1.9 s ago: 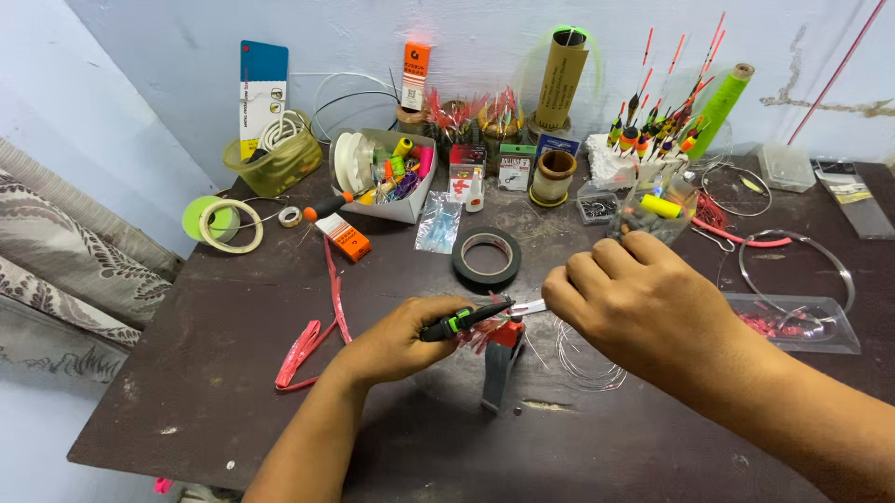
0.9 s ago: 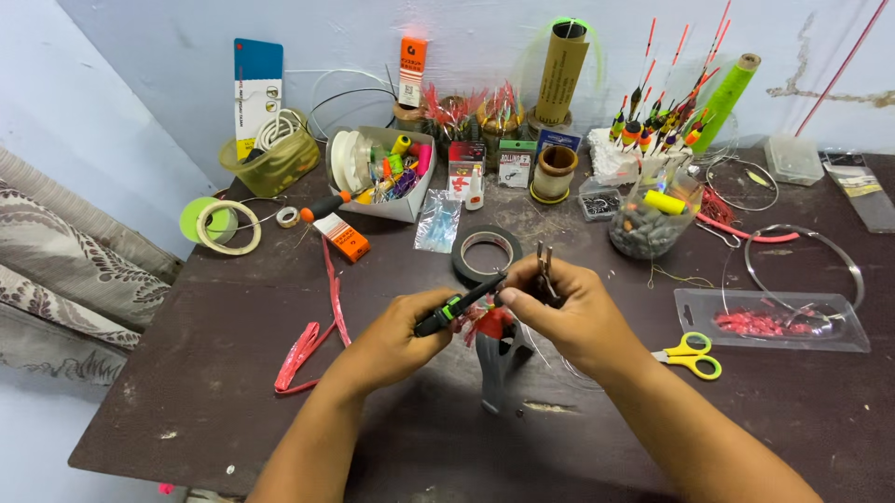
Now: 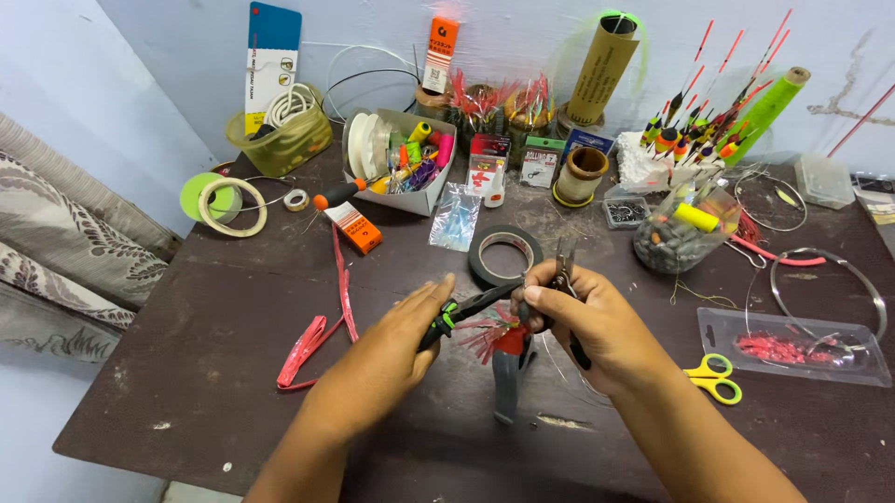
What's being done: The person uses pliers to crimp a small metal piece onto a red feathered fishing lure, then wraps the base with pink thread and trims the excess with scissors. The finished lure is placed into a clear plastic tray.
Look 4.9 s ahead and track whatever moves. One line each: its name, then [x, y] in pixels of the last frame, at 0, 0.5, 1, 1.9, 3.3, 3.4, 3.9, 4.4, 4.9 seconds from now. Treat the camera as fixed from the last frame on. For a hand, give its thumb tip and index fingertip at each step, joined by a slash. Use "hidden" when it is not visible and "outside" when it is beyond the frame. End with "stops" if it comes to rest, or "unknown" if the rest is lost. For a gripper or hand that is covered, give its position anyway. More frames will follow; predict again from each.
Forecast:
green and black long-nose pliers: [450, 317] [447, 324] [444, 325] [441, 302] [422, 286] stops
small silver pliers with black handles: [565, 285] [566, 286] [557, 283] [557, 292] [541, 267] stops
red feathered fishing lure: [501, 324] [501, 326] [501, 326] [493, 308] [481, 298] [482, 298] [485, 299] [485, 300] [486, 292]
left hand: [424, 354]/[453, 280] [424, 359]/[446, 283] [420, 359]/[449, 290] [437, 324]/[444, 313] [437, 307]/[398, 335] stops
right hand: [527, 295]/[531, 294] [528, 295]/[529, 291] [520, 295]/[526, 292] [550, 257]/[525, 263] [590, 249]/[573, 245] [587, 250]/[570, 242] [582, 259]/[580, 257] [592, 250]/[584, 258] [573, 254]/[577, 261]

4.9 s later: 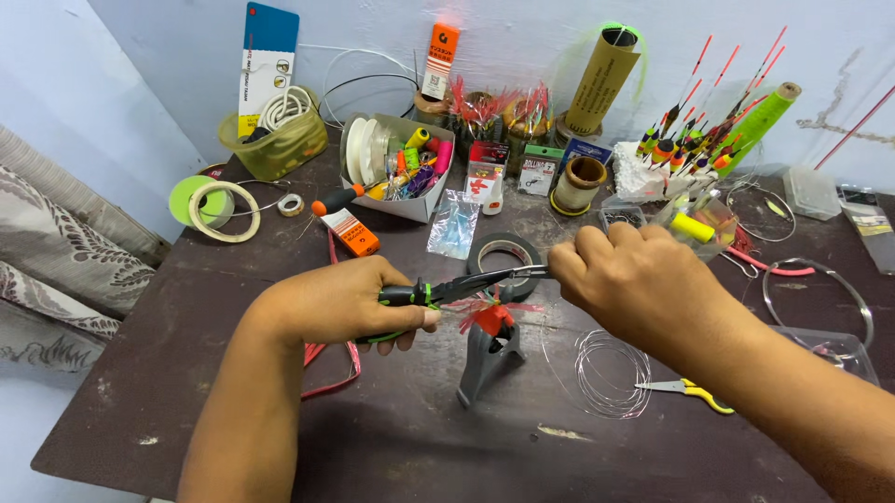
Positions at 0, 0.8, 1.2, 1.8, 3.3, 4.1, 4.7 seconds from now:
green and black long-nose pliers: [422, 298] [418, 307] [414, 307] [422, 308] [423, 310] [429, 314] [441, 307]
small silver pliers with black handles: [541, 272] [525, 281] [516, 281] [517, 279] [512, 280] [536, 293] [496, 417]
red feathered fishing lure: [489, 300] [496, 296] [492, 293] [494, 291] [492, 284] [499, 288] [514, 287]
left hand: [438, 322]/[405, 345] [436, 323]/[417, 352] [430, 327]/[413, 356] [443, 325]/[420, 359] [446, 323]/[426, 360] [450, 327]/[432, 357] [449, 323]/[425, 340]
right hand: [576, 263]/[581, 270] [539, 287]/[556, 291] [531, 291]/[545, 290] [516, 297]/[538, 294] [509, 295]/[532, 294] [524, 313]/[550, 304] [504, 425]/[512, 420]

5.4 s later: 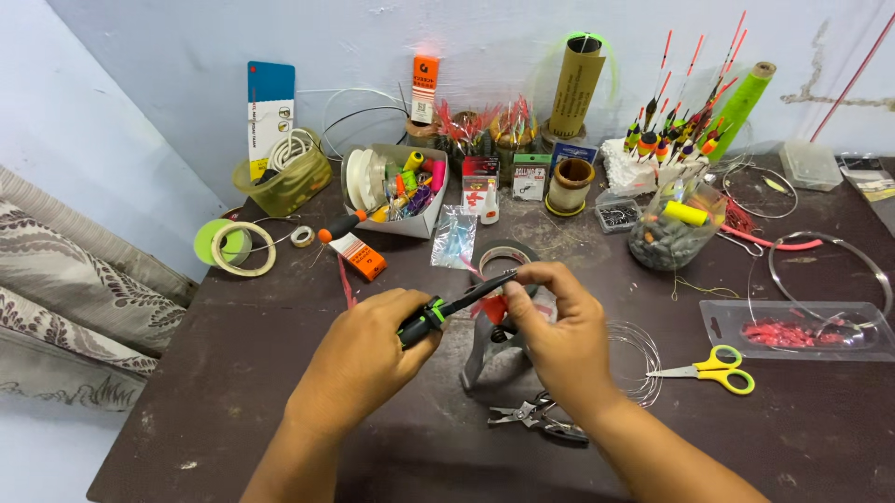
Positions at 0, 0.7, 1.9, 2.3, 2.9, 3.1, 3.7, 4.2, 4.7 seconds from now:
green and black long-nose pliers: [434, 314] [389, 340] [471, 419] stops
grey spring clamp with orange tips: [489, 337] [489, 337] [489, 337] [489, 337] [531, 358] [533, 358] [529, 378] [791, 442] [848, 463]
red feathered fishing lure: [498, 293] [490, 293] [549, 337] [547, 331] [516, 335] [516, 337] [535, 275] [516, 288] [600, 327]
left hand: [436, 334]/[428, 324] [380, 375]/[389, 336] [569, 307]/[567, 299] [557, 300]/[555, 293] [520, 277]/[518, 270] [521, 279]/[515, 273] [498, 235]/[497, 230] [493, 242]/[491, 236] [566, 267]/[560, 254]
right hand: [509, 288]/[512, 285] [515, 282]/[510, 286] [563, 298]/[555, 294] [561, 292]/[557, 285] [526, 396]/[537, 331] [522, 393]/[537, 328] [536, 414]/[531, 371] [784, 473]/[824, 423] [628, 384]/[682, 313]

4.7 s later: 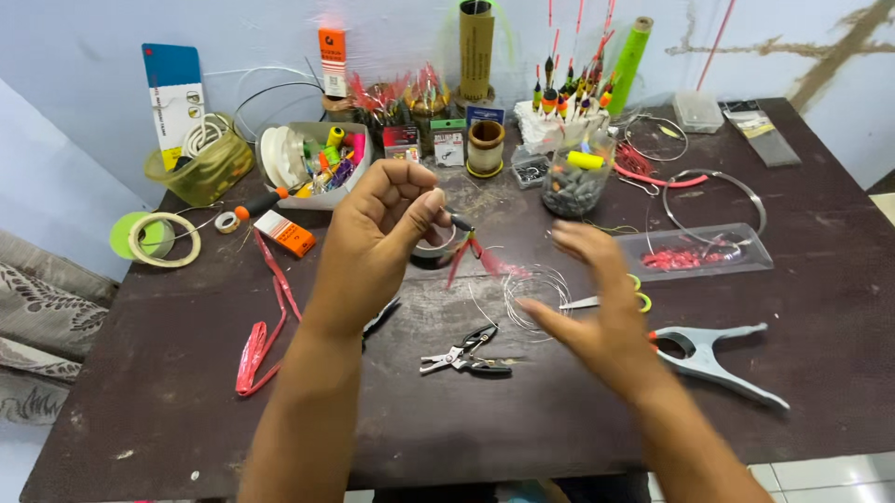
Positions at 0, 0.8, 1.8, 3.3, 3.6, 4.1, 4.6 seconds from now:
red feathered fishing lure: [474, 249] [490, 274] [498, 278] [504, 236] [516, 197] [507, 193] [506, 189]
left hand: [437, 198]/[432, 187] [461, 218]/[458, 210] [486, 263]/[499, 260] [487, 229]/[493, 229] [505, 194]/[505, 192] [499, 189]/[501, 189] [496, 195]/[499, 191]
right hand: [520, 305]/[554, 235] [501, 264]/[495, 263] [501, 261]/[497, 262] [504, 215]/[499, 217] [518, 178]/[510, 181] stops

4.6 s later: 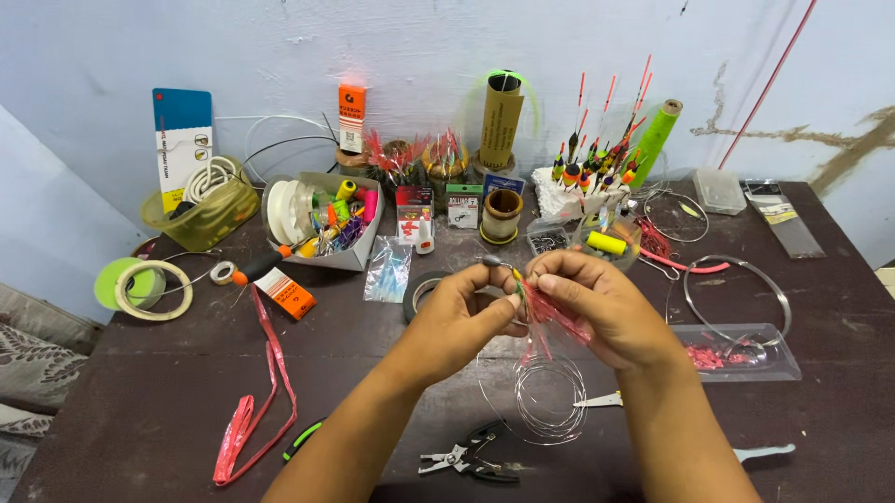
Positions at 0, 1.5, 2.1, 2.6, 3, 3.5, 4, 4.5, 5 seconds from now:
right hand: [540, 282]/[533, 282] [540, 279]/[529, 282] [537, 278]/[525, 279] [530, 279]/[519, 283] [531, 283]/[520, 286] [530, 283]/[522, 284] [529, 284]/[521, 285] [526, 285]/[518, 287] [523, 287]/[514, 290]

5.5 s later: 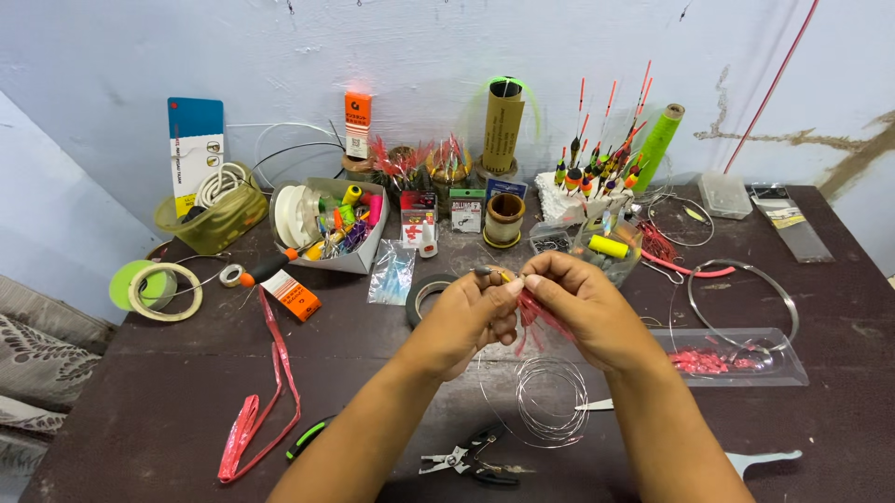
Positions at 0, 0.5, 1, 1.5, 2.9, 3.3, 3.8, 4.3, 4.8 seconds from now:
red feathered fishing lure: [522, 295] [514, 294] [503, 317] stops
left hand: [522, 286]/[520, 289] [504, 275]/[504, 281] [492, 297]/[487, 303] [495, 314]/[497, 302] [501, 320]/[501, 303] [495, 321]/[502, 304] [497, 326]/[499, 316] [495, 329]/[498, 316] [488, 331]/[496, 318]
right hand: [524, 277]/[517, 281] [510, 279]/[503, 279] [500, 301]/[493, 298] [506, 300]/[498, 299] [508, 301]/[499, 299] [507, 302]/[499, 299] [506, 310]/[504, 312] stops

